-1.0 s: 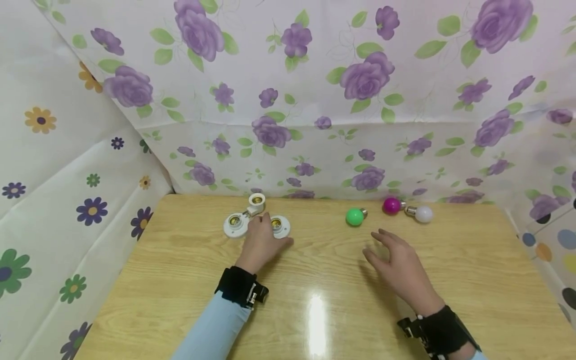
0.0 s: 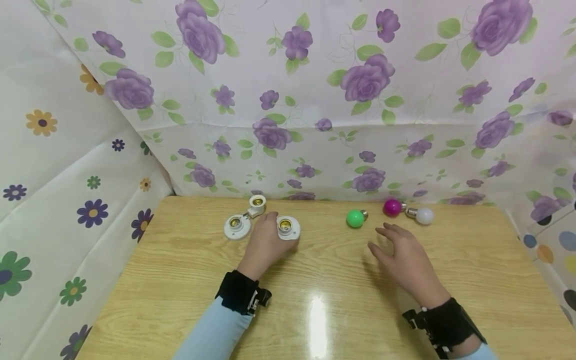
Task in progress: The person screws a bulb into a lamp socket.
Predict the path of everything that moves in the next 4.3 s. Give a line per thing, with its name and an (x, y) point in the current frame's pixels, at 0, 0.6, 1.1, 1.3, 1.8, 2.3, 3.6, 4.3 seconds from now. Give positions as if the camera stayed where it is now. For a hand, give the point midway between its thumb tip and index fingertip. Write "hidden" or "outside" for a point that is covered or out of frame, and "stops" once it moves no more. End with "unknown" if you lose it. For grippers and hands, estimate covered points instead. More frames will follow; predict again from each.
round white lamp socket: (287, 227) (300, 228) (304, 232) (304, 233) (304, 234) (305, 234) (312, 234) (322, 236)
white light bulb: (423, 216) (423, 216) (419, 214) (418, 214) (418, 216) (421, 221) (371, 213) (341, 223)
left hand: (284, 227) (297, 227) (300, 231) (301, 232) (301, 233) (301, 232) (309, 234) (318, 236)
right hand: (368, 237) (391, 219) (408, 208) (409, 208) (406, 210) (410, 219) (362, 213) (336, 221)

